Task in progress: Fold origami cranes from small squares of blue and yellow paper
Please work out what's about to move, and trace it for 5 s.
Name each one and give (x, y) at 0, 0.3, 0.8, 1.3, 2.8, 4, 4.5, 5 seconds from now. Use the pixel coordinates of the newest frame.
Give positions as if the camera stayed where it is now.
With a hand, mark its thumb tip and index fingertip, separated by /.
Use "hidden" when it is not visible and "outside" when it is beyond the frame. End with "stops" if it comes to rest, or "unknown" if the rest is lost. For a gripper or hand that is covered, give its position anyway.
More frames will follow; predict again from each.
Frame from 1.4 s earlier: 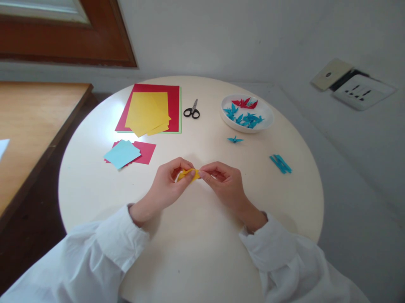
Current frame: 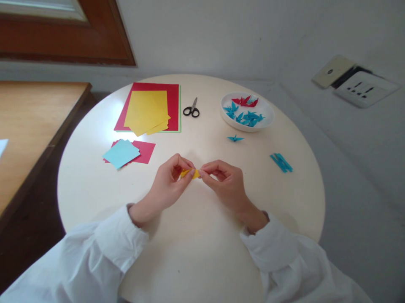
yellow origami crane: (190, 173) (191, 173) (190, 171) (190, 171) (195, 168) (201, 167) (197, 163) (198, 165)
left hand: (196, 171)/(188, 174) (196, 172)/(189, 173) (196, 168)/(187, 167) (195, 169)/(188, 167) (193, 173)/(196, 161) (194, 172)/(199, 171) (192, 166)/(190, 168) (193, 167)/(195, 164)
right hand: (199, 173)/(203, 176) (199, 173)/(202, 176) (204, 165)/(207, 159) (201, 168)/(201, 164) (201, 167)/(203, 158) (201, 167)/(204, 155) (200, 167)/(202, 157) (201, 168)/(201, 167)

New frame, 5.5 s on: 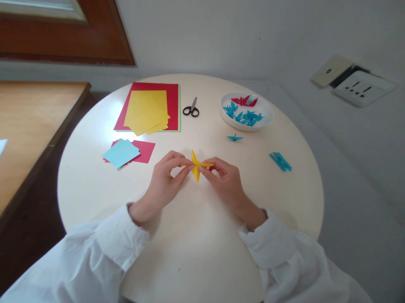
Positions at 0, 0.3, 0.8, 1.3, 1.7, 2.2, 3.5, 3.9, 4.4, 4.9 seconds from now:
yellow origami crane: (196, 165) (195, 166) (195, 168) (197, 164) (203, 168) (201, 171) (206, 173) (207, 173) stops
left hand: (190, 166)/(195, 168) (189, 166)/(194, 169) (190, 162)/(190, 150) (188, 167)/(193, 164) (193, 170)/(196, 170) (198, 169)/(196, 175) (197, 174)/(195, 179) (195, 175)/(195, 180) (194, 178)/(195, 181) (195, 177)/(193, 175)
right hand: (199, 168)/(198, 169) (198, 168)/(197, 169) (203, 169)/(198, 172) (207, 169)/(201, 169) (199, 172)/(201, 169) (197, 169)/(202, 171) (200, 171)/(202, 174) stops

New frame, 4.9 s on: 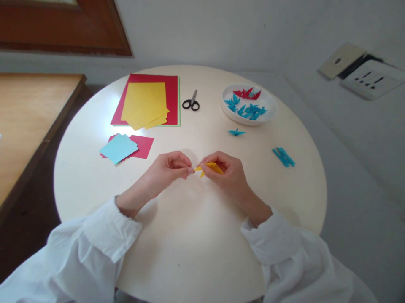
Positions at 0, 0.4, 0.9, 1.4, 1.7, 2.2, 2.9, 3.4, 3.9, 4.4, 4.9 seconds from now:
left hand: (195, 172)/(193, 171) (194, 169)/(193, 171) (196, 172)/(196, 181) (197, 170)/(197, 182) (196, 169)/(196, 180) (194, 170)/(193, 179) (200, 170)/(200, 183) (200, 169)/(199, 182) (201, 168)/(203, 180) (201, 169)/(204, 177) (200, 169)/(204, 175)

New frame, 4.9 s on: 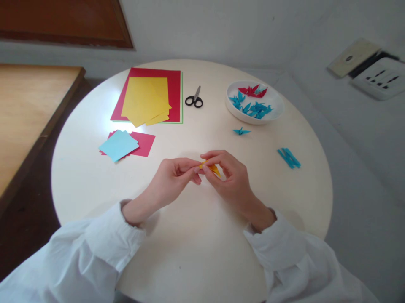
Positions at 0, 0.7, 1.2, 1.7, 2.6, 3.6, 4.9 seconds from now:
yellow origami crane: (211, 167) (209, 166) (209, 167) (208, 165) (207, 165) (204, 161) (204, 160)
left hand: (203, 169)/(207, 175) (205, 170)/(209, 169) (205, 167)/(208, 169) (203, 167)/(206, 171) (206, 168)/(207, 172) (206, 169)/(205, 165) (205, 169)/(204, 169)

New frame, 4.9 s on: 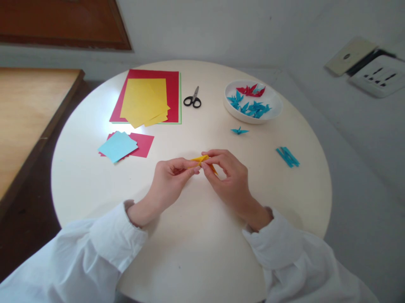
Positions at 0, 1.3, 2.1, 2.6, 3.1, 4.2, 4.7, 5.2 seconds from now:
yellow origami crane: (202, 160) (195, 156) (196, 155) (198, 152) (196, 153) (190, 160) (190, 162) (189, 164)
left hand: (203, 169)/(202, 169) (194, 159)/(192, 162) (197, 160)/(195, 164) (194, 160)/(193, 164) (197, 163)/(189, 146) (194, 164)/(195, 163) (193, 162)/(192, 163) (191, 164)/(197, 163)

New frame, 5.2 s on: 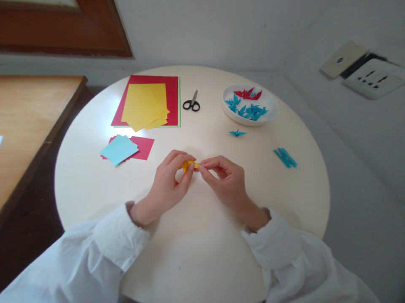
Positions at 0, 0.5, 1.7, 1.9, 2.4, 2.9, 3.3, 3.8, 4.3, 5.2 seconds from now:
left hand: (190, 166)/(197, 165) (190, 167)/(196, 169) (190, 170)/(198, 172) (190, 171)/(195, 174) (189, 170)/(195, 174) (188, 169)/(193, 173) (189, 168)/(194, 172) (198, 169)/(196, 157) (191, 170)/(195, 158) (191, 171)/(197, 158)
right hand: (199, 169)/(201, 171) (200, 169)/(202, 172) (199, 172)/(201, 176) (199, 173)/(200, 177) (198, 170)/(199, 169) (200, 167)/(198, 163) (200, 167)/(198, 163) (204, 163)/(204, 158) (201, 164)/(204, 155) (199, 168)/(201, 155)

